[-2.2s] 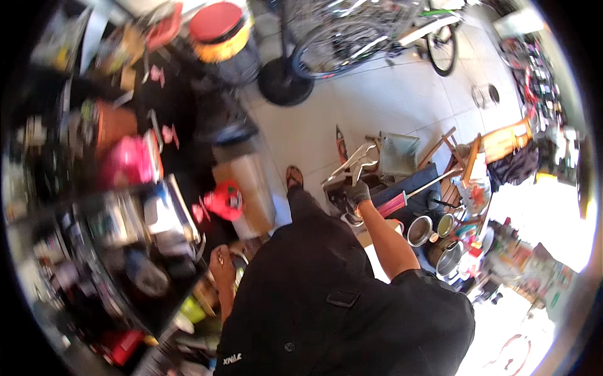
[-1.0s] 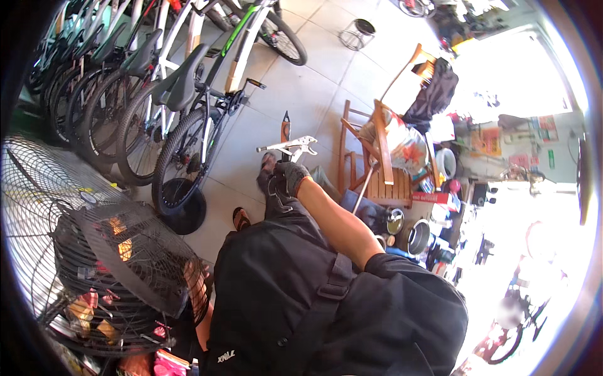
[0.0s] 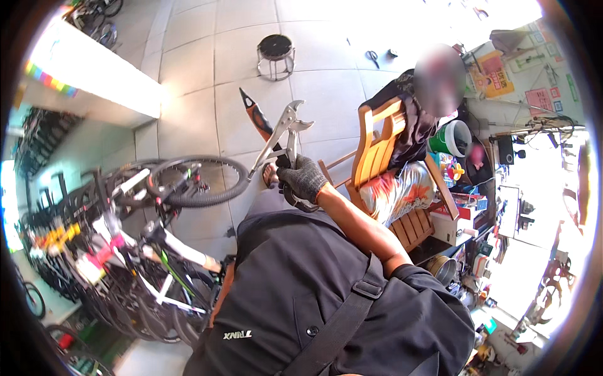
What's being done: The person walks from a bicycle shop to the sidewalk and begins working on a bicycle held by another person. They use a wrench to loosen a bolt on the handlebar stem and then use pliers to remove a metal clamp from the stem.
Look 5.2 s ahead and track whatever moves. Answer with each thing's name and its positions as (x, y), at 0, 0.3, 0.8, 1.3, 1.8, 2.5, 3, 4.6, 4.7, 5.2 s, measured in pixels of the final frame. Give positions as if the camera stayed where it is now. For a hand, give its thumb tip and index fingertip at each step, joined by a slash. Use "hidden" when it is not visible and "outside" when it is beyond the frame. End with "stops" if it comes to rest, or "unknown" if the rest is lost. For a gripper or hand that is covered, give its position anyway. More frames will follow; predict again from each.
silver locking pliers: (287, 132) (324, 62) (383, 35) (399, 72) (396, 66) (430, 37) (437, 32) (461, 34) (460, 34) (466, 37)
orange and black needle-nose pliers: (256, 116) (303, 39) (379, 19) (399, 65) (398, 64) (432, 37) (437, 31) (463, 35) (461, 35) (467, 38)
black pipe wrench: (295, 197) (305, 116) (350, 44) (373, 73) hidden hidden hidden hidden hidden (460, 31)
left hand: (243, 256)/(242, 261) (210, 90)/(211, 97) (225, 73)/(218, 77) outside/(294, 2) outside outside outside outside outside outside
right hand: (279, 171)/(278, 168) (300, 88)/(299, 86) (361, 31)/(359, 34) (382, 68)/(381, 69) (387, 60)/(381, 58) (419, 30)/(416, 31) (432, 28)/(425, 24) (455, 28)/(455, 30) (455, 29)/(455, 30) (463, 34)/(462, 33)

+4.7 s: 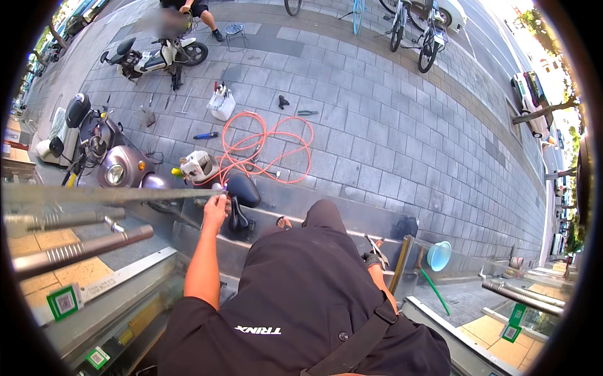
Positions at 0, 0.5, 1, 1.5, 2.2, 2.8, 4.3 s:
silver locking pliers: (376, 250) (373, 190) (353, 141) (328, 65) (279, 8) (290, 20) hidden
orange and black needle-nose pliers: (379, 243) (374, 182) (351, 115) (328, 64) (276, 7) (293, 21) hidden
black pipe wrench: hidden (354, 194) hidden hidden (260, 7) (266, 17) hidden
left hand: (224, 198)/(227, 201) (240, 185)/(239, 191) (230, 116)/(231, 122) (222, 46)/(223, 50) (224, 29)/(221, 35) (229, 31)/(225, 35) (188, 55)/(184, 57)
right hand: (362, 257)/(363, 255) (360, 186)/(357, 188) (349, 125)/(340, 131) (321, 56)/(320, 60) (268, 8)/(269, 9) (275, 15)/(275, 17) (253, 41)/(252, 40)

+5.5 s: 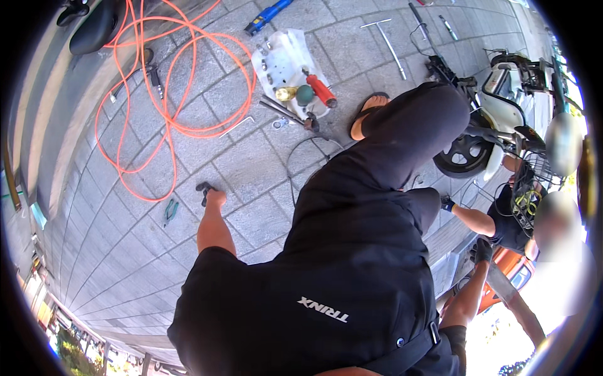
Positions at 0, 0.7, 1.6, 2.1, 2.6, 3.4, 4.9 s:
gray knit work glove: (205, 191) (505, 114) (463, 213) (442, 204) (439, 203) (448, 210) hidden
left hand: (223, 189)/(220, 186) (491, 99)/(512, 97) (455, 212)/(457, 206) (434, 199)/(437, 200) (430, 198)/(431, 200) (454, 202)/(456, 212) (436, 199)/(425, 208)
right hand: (481, 237)/(478, 240) (494, 201)/(512, 189) (456, 214)/(460, 208) (438, 209)/(435, 210) (426, 216)/(426, 215) (425, 214)/(423, 216) (418, 214)/(414, 217)

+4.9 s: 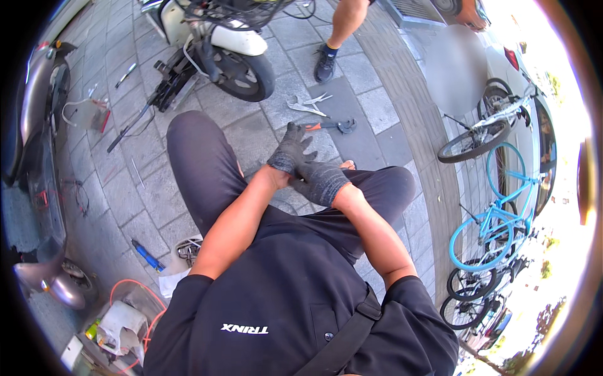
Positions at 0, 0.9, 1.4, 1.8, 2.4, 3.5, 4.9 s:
white plastic tool container: (183, 263) (183, 263) (190, 295) (190, 313) (194, 310) hidden (151, 299)
left hand: (290, 127)/(309, 129) (191, 269)/(186, 268) (214, 307)/(207, 304) (208, 323)/(199, 317) (193, 308)/(186, 302) (280, 128)/(271, 124) (261, 131)/(256, 129)
right hand: (294, 181)/(303, 174) (308, 117)/(308, 127) (294, 111)/(295, 121) (312, 105)/(310, 113) (322, 101)/(320, 107) (299, 128)/(302, 126) (280, 235)/(278, 233)

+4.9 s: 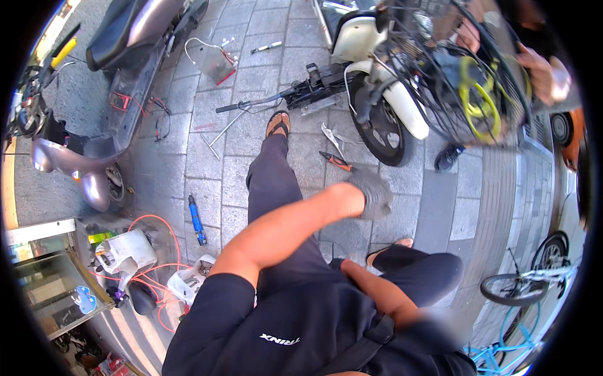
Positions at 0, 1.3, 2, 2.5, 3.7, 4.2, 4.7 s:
small stool with patterned round seat: hidden (248, 167) hidden hidden (264, 102) (261, 80) (261, 80)
black scissor jack crank handle: (243, 104) (254, 112) (242, 86) (244, 94) stops
left hand: (383, 209)/(377, 201) (257, 114)/(257, 112) (227, 94)/(228, 93) (239, 23)/(243, 26) outside outside outside
right hand: (326, 279)/(325, 276) (320, 199)/(320, 206) (311, 179)/(317, 185) (288, 171)/(300, 176) (242, 159)/(246, 162) (270, 117)/(275, 129) (295, 116)/(294, 125)

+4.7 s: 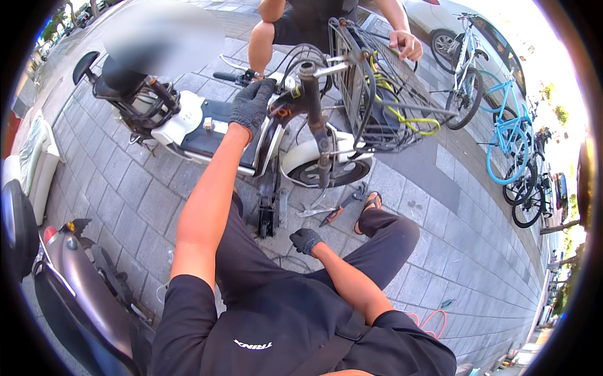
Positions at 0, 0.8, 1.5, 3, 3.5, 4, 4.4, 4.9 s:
black pipe wrench: (355, 196) (355, 196) (355, 196) (359, 195) (347, 205) (366, 191) (342, 213) (300, 219)
left hand: (269, 84)/(273, 83) (296, 44)/(300, 50) (285, 53)/(289, 57) (238, 85)/(241, 84) (251, 90)/(255, 89) (264, 82)/(270, 83) (274, 117)/(270, 114) (287, 181)/(288, 172)
right hand: (291, 236)/(294, 240) (301, 239)/(303, 243) (303, 237)/(307, 238) (334, 201)/(335, 208) (333, 203)/(335, 209) (346, 202)/(346, 210) (355, 231)/(357, 237) (324, 252)/(331, 243)

